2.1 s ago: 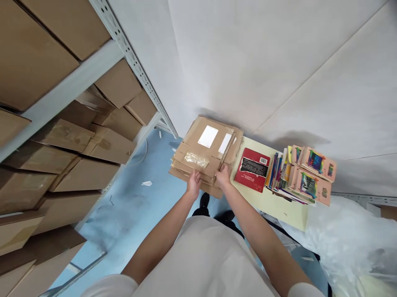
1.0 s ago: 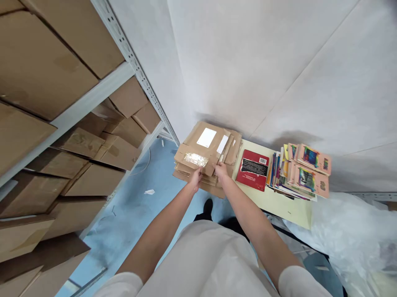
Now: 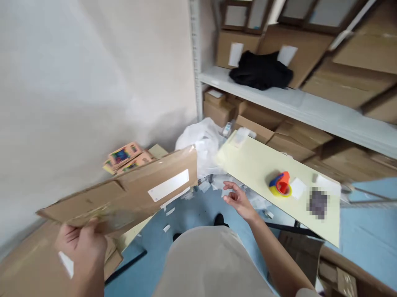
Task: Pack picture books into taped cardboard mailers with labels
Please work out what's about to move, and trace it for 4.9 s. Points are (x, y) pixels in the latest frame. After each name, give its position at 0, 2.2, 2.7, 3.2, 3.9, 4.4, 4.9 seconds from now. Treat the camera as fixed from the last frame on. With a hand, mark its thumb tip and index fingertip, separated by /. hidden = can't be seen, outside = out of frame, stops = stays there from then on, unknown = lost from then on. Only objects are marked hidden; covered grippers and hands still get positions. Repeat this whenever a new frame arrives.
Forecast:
small cardboard box with white labels: (127, 194) (260, 155) (264, 152) (266, 151) (263, 152) (264, 151) (261, 160)
left hand: (99, 210)/(92, 214) (241, 148)/(242, 142) (243, 144)/(244, 139) (249, 159)/(253, 148) (239, 152)/(250, 152) (242, 150)/(250, 150) (239, 155)/(246, 157)
right hand: (224, 196)/(224, 183) (278, 174)/(275, 171) (277, 169)/(279, 166) (271, 172)/(276, 160) (280, 173)/(275, 165) (282, 168)/(275, 160) (280, 178)/(274, 169)

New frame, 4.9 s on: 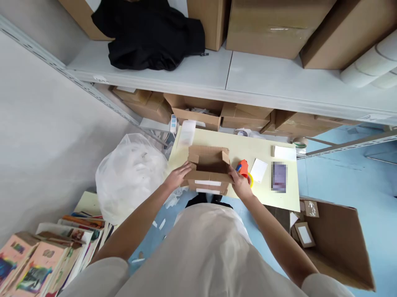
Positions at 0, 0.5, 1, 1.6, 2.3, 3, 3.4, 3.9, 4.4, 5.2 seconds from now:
small cardboard box with white labels: (208, 169) (203, 169) (200, 170) (205, 170) (206, 172) (200, 174) (196, 176) (196, 176) (196, 176) (200, 171)
orange and blue tape dispenser: (243, 172) (243, 172) (243, 172) (243, 172) (242, 173) (226, 169) (225, 171) (222, 172) (229, 173) (228, 172)
left hand: (182, 173)/(193, 169) (184, 174)/(189, 166) (188, 166)/(185, 153) (200, 173)/(200, 154) (202, 172)/(202, 156) (203, 173)/(203, 159) (210, 162)/(214, 164) (204, 165)/(205, 169) (181, 157)/(180, 160) (188, 158)/(187, 154)
right hand: (234, 180)/(226, 172) (222, 184)/(223, 170) (222, 174)/(224, 157) (216, 175)/(221, 164) (235, 175)/(237, 178) (230, 164)/(238, 174) (230, 166)/(238, 175) (226, 168)/(236, 178) (232, 169)/(244, 178) (231, 167)/(240, 176)

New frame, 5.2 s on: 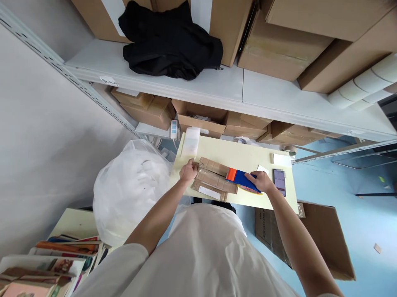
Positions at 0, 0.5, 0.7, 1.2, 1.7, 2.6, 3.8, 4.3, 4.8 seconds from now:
small cardboard box with white labels: (213, 179) (215, 179) (219, 179) (223, 176) (223, 173) (221, 174) (221, 176) (220, 174) (223, 177)
orange and blue tape dispenser: (243, 179) (243, 179) (244, 179) (251, 181) (256, 183) (255, 184) (256, 191) stops
left hand: (197, 166)/(195, 162) (208, 187)/(217, 161) (208, 186)/(217, 163) (211, 188)/(216, 164) (238, 192)/(241, 173) (242, 193)/(244, 176) (204, 162)/(207, 163) (197, 191)/(197, 175) (197, 168)/(196, 164)
right hand: (245, 174)/(253, 183) (245, 174)/(255, 184) (245, 175)/(254, 183) (252, 177)/(259, 184) (256, 179)/(263, 186) (258, 188)/(259, 189) (240, 169)/(239, 169) (230, 199)/(241, 182) (242, 178)/(244, 171)

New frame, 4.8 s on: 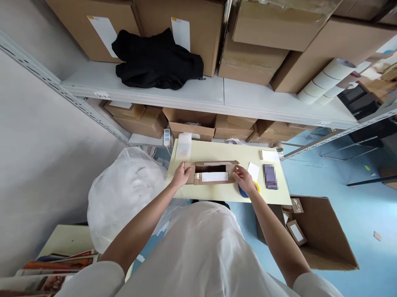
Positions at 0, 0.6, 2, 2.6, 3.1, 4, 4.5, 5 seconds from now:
white foam-wrapped packet: (184, 145) (184, 145) (184, 145) (184, 145) (183, 146) (207, 148) (219, 171) (214, 170)
left hand: (190, 169)/(189, 166) (196, 170)/(200, 166) (204, 188)/(201, 157) (203, 183)/(197, 164) (181, 156)/(175, 154) (189, 154)/(194, 151) (208, 171)/(212, 169) (188, 168)/(180, 162)
right hand: (233, 174)/(234, 167) (224, 178)/(218, 173) (230, 183)/(234, 163) (227, 182)/(235, 167) (227, 182)/(237, 167) (226, 181)/(234, 167) (226, 181)/(233, 167) (240, 171)/(244, 163)

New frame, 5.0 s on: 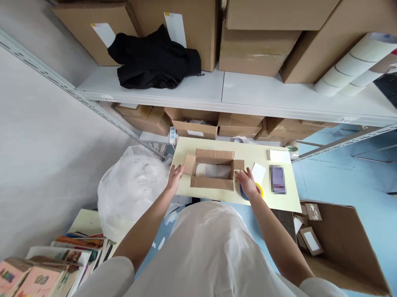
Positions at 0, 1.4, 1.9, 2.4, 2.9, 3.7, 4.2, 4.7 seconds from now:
orange and blue tape dispenser: (252, 191) (252, 191) (252, 191) (252, 191) (252, 191) (253, 181) (229, 168) (228, 169)
left hand: (185, 168)/(179, 161) (196, 174)/(190, 165) (199, 175)/(191, 164) (200, 175)/(193, 165) (209, 178)/(208, 164) (208, 182)/(210, 168) (209, 176)/(210, 168) (210, 163)/(212, 168)
right hand: (240, 174)/(246, 164) (230, 165)/(236, 151) (221, 178)/(226, 163) (220, 181)/(228, 163) (222, 183)/(228, 164) (257, 185)/(257, 190) (234, 161)/(240, 171) (231, 162)/(241, 172)

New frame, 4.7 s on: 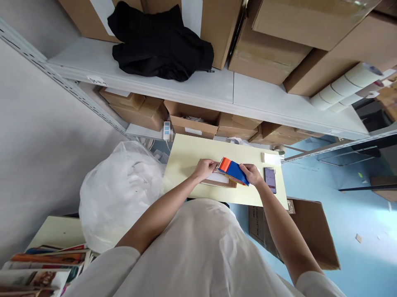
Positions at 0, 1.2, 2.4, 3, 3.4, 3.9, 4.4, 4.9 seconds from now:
small cardboard box with white labels: (218, 177) (218, 177) (218, 167) (219, 165) (214, 169) (216, 169) (213, 171) (210, 172)
orange and blue tape dispenser: (234, 171) (239, 176) (241, 175) (251, 178) (250, 178) (245, 181) (246, 183) (247, 186)
right hand: (239, 164)/(246, 174) (242, 170)/(248, 180) (242, 169)/(248, 177) (251, 173)/(257, 182) (234, 171)/(235, 176) (249, 185)/(249, 187) (241, 191)/(247, 181) (225, 177)/(225, 170)

